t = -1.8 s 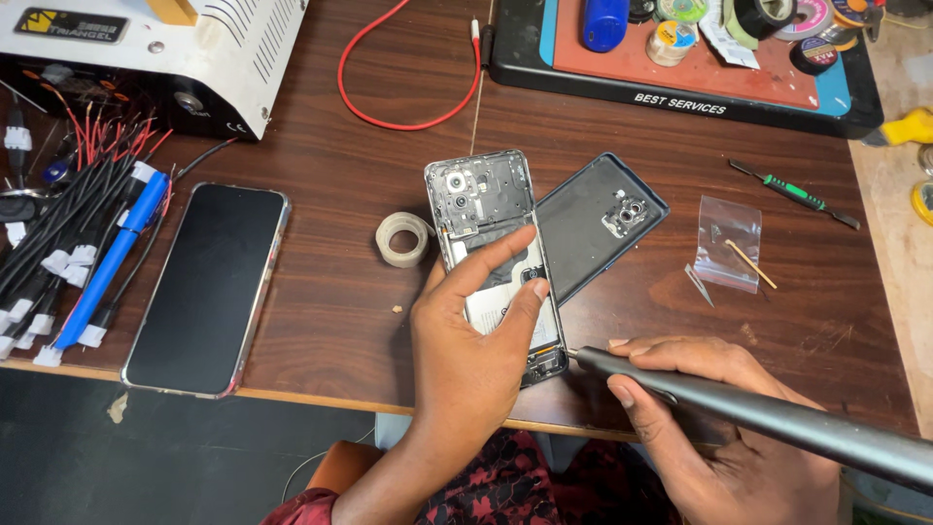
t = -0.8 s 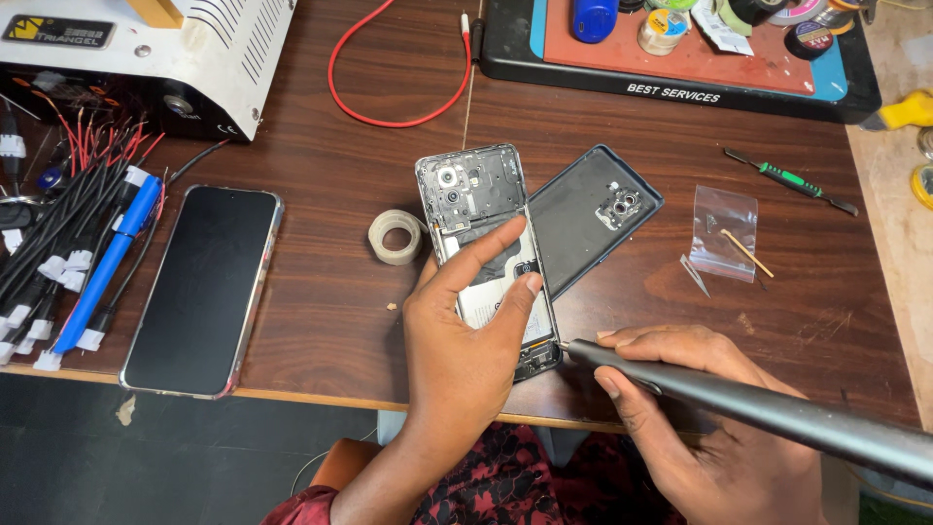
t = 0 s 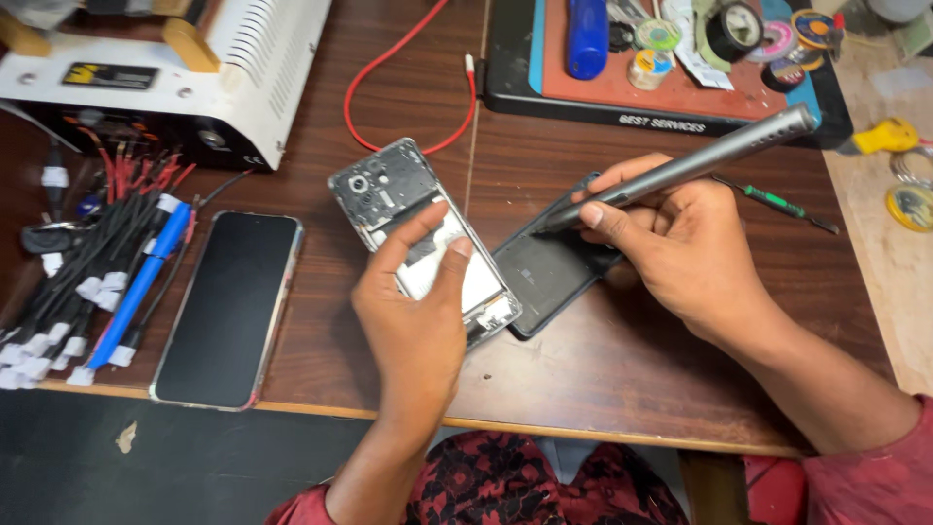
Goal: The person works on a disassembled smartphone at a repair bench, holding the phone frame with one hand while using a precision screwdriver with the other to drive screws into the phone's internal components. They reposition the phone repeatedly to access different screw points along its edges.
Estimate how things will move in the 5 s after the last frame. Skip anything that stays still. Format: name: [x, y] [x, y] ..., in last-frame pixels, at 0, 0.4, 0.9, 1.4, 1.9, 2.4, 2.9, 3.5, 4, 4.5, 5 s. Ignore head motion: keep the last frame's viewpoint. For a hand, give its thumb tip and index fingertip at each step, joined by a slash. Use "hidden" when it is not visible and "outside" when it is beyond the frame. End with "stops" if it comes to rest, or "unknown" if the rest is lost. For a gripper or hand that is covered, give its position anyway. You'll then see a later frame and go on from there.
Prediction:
disassembled smartphone with exposed internals: [426, 244] [434, 250] [460, 252] [464, 255] [466, 255] [415, 247] stops
gray electric precision screwdriver: [674, 172] [663, 178] [662, 186] [659, 189] [668, 190] [684, 228] [685, 239] [687, 239] [687, 276] [672, 303] [672, 302]
left hand: [466, 241]/[446, 207] [470, 246]/[465, 218] [514, 261]/[499, 229] [515, 261]/[510, 245] [518, 263]/[506, 237] [459, 245]/[430, 205] stops
right hand: [594, 215]/[594, 195] [592, 213]/[591, 192] [619, 199]/[598, 194] [608, 210]/[592, 203] [609, 215]/[596, 198] [590, 284]/[592, 252] [582, 296]/[586, 263] [581, 295]/[585, 263] [570, 314]/[575, 280] [552, 325]/[561, 295] unknown

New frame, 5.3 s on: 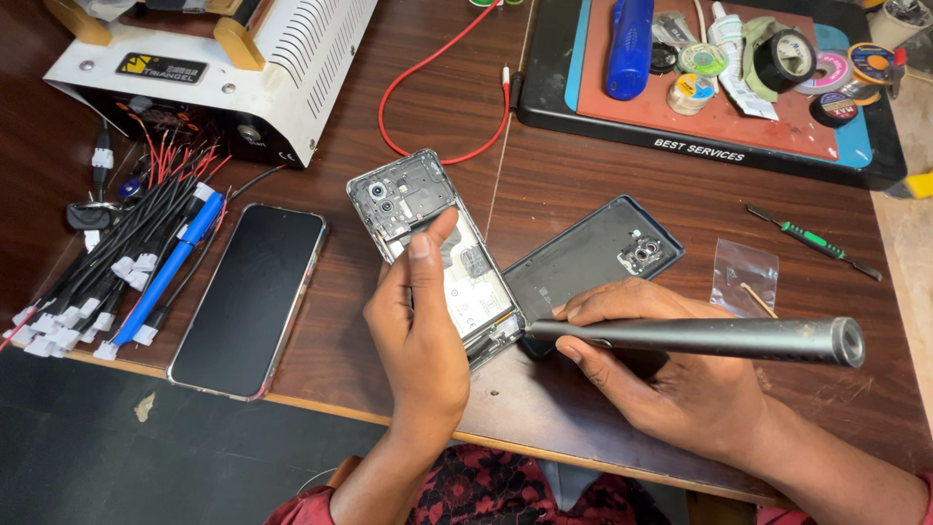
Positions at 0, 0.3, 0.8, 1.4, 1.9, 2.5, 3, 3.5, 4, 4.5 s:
disassembled smartphone with exposed internals: [436, 257] [437, 256] [416, 256] [444, 257] [502, 272] [499, 273] [498, 273] [494, 271] [515, 255] [490, 244]
gray electric precision screwdriver: [692, 335] [692, 337] [681, 260] [708, 222] [705, 219] [720, 220] [738, 221] [738, 222] [779, 196] [777, 259]
left hand: [417, 241]/[451, 215] [410, 243]/[453, 215] [394, 246]/[429, 214] [465, 251]/[476, 232] [554, 296]/[550, 271] [550, 290]/[547, 272] [548, 288]/[545, 272] [538, 282]/[528, 242] [592, 365]/[496, 193] [530, 293]/[493, 214]
right hand: [565, 348]/[578, 316] [564, 348]/[577, 316] [594, 313]/[599, 288] [647, 250]/[639, 234] [662, 231]/[643, 223] [658, 240]/[648, 224] [656, 244]/[653, 224] [661, 241]/[657, 221] [750, 191]/[711, 199] [670, 281]/[687, 263]

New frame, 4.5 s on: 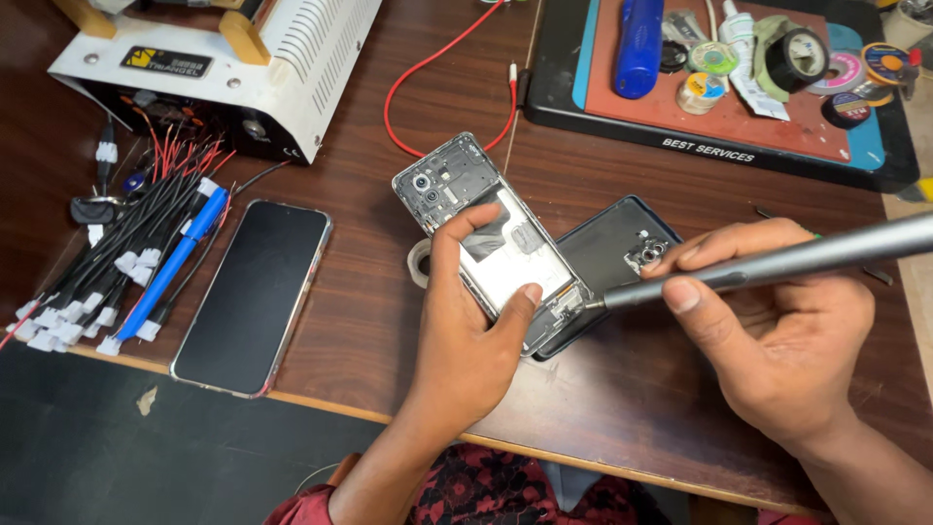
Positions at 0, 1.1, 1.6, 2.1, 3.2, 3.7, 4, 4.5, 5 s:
disassembled smartphone with exposed internals: [496, 244] [487, 241] [484, 246] [483, 243] [402, 241] [416, 245] [417, 246] [412, 245] [422, 245]
gray electric precision screwdriver: [787, 262] [768, 298] [757, 315] [745, 324] [686, 251] [696, 241] [694, 238] [687, 231] [713, 219]
left hand: [535, 293]/[498, 213] [535, 293]/[497, 207] [535, 296]/[483, 198] [533, 293]/[482, 195] [455, 258]/[422, 212] [459, 249]/[461, 231] [460, 248]/[465, 232] [450, 252]/[452, 223] [463, 251]/[467, 228]
right hand: [677, 283]/[695, 265] [623, 312]/[645, 287] [608, 322]/[631, 295] [601, 323]/[621, 297] [597, 274]/[606, 249] [604, 263]/[612, 237] [604, 263]/[612, 238] [606, 258]/[611, 235] [633, 242]/[634, 219]

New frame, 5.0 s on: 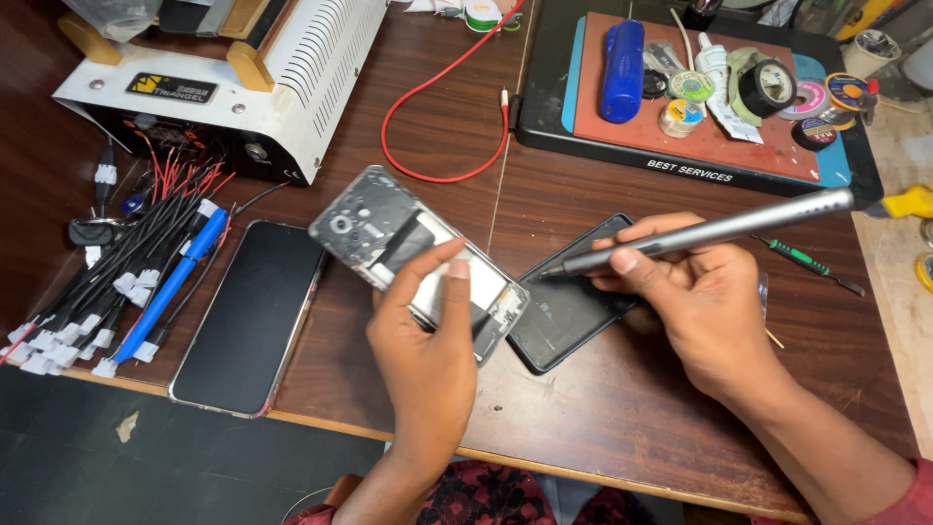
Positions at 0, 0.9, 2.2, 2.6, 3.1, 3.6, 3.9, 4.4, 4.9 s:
disassembled smartphone with exposed internals: [420, 262] [486, 277] [477, 270] [455, 255] [455, 254] [457, 252] stops
gray electric precision screwdriver: [697, 235] [691, 237] [712, 238] [733, 299] [724, 321] [719, 339] [701, 381] [688, 397] hidden
left hand: [460, 268]/[463, 246] [539, 298]/[533, 283] [505, 283]/[506, 247] [484, 280]/[476, 225] [485, 279]/[477, 224] stops
right hand: [622, 258]/[623, 236] [646, 250]/[632, 236] [650, 259]/[644, 240] [622, 332]/[629, 300] [601, 352]/[609, 318] [591, 355]/[599, 325] [569, 373]/[582, 344] [560, 381]/[574, 352] unknown

